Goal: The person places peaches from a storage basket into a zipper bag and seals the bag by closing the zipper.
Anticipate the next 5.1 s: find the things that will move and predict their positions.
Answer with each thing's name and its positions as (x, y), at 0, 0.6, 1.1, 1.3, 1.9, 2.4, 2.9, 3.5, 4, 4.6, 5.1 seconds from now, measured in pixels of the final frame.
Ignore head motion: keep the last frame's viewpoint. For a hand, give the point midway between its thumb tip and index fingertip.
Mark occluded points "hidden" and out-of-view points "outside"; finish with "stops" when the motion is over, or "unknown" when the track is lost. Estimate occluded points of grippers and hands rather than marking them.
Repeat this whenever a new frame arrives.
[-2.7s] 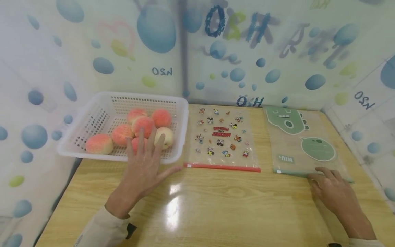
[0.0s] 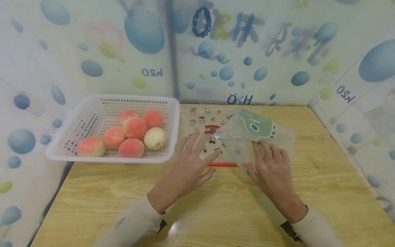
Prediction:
left hand: (212, 161) (228, 162) (222, 151) (221, 151) (216, 150) (214, 151) (214, 149) (198, 138) (164, 129) (160, 135) (159, 139)
right hand: (248, 152) (245, 157) (245, 155) (246, 153) (260, 163) (270, 168) (265, 165) (264, 163) (263, 162) (253, 166) (250, 163)

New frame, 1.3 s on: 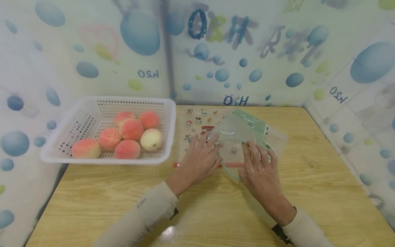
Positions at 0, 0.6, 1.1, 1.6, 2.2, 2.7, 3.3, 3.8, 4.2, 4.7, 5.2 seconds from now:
pale yellow peach with pink blush: (151, 140) (151, 140) (151, 140) (151, 140) (151, 140) (151, 140) (151, 140) (155, 140) (156, 137) (157, 132) (160, 130)
left hand: (218, 152) (212, 150) (210, 152) (210, 150) (194, 139) (161, 130) (157, 136) (155, 140) (157, 138) (158, 134) (159, 133)
right hand: (241, 154) (255, 162) (265, 168) (260, 164) (259, 162) (258, 162) (248, 165) (246, 162) (245, 162) (245, 160) (244, 159)

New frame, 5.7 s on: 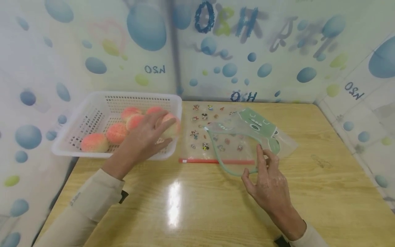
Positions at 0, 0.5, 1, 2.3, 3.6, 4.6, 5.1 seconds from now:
clear zipper bag with green cartoon print: (251, 137) (248, 136) (246, 136) (243, 139) stops
pale yellow peach with pink blush: (169, 127) (188, 135) (215, 153) (234, 158) stops
left hand: (170, 131) (189, 142) (213, 159) (224, 168) (182, 147) (153, 133) (132, 135)
right hand: (250, 157) (246, 157) (239, 158) (235, 162) (234, 163) (236, 161) (237, 161)

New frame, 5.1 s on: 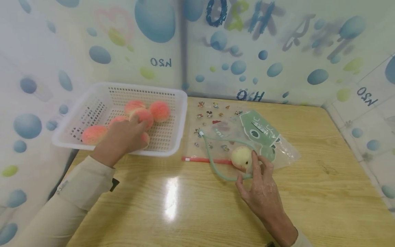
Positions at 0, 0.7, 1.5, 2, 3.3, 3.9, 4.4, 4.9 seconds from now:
pink-red peach: (139, 141) (139, 140) (142, 139) (147, 134) (165, 131) (175, 130) (182, 132) (198, 146)
left hand: (136, 131) (138, 137) (141, 136) (147, 133) (165, 132) (172, 132) (179, 135) (194, 148)

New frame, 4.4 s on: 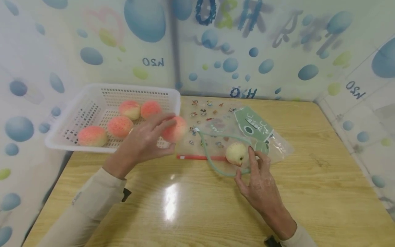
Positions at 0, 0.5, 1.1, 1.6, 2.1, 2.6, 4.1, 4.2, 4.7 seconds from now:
pink-red peach: (175, 130) (191, 142) (208, 152) (212, 154) (225, 136) stops
left hand: (171, 132) (187, 146) (204, 157) (208, 158) (201, 156) (199, 153) (154, 126) (152, 126) (149, 131)

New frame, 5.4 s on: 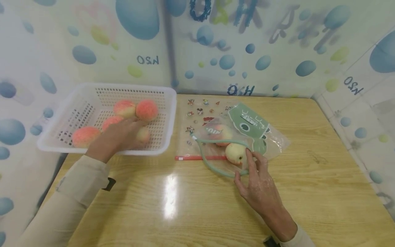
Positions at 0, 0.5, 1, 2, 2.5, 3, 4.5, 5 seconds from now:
pink and yellow peach: (140, 136) (143, 131) (151, 128) (180, 140) (205, 160) (214, 152) (218, 144) (218, 144)
left hand: (144, 132) (145, 129) (153, 130) (182, 146) (204, 166) (204, 164) (202, 165) (184, 153)

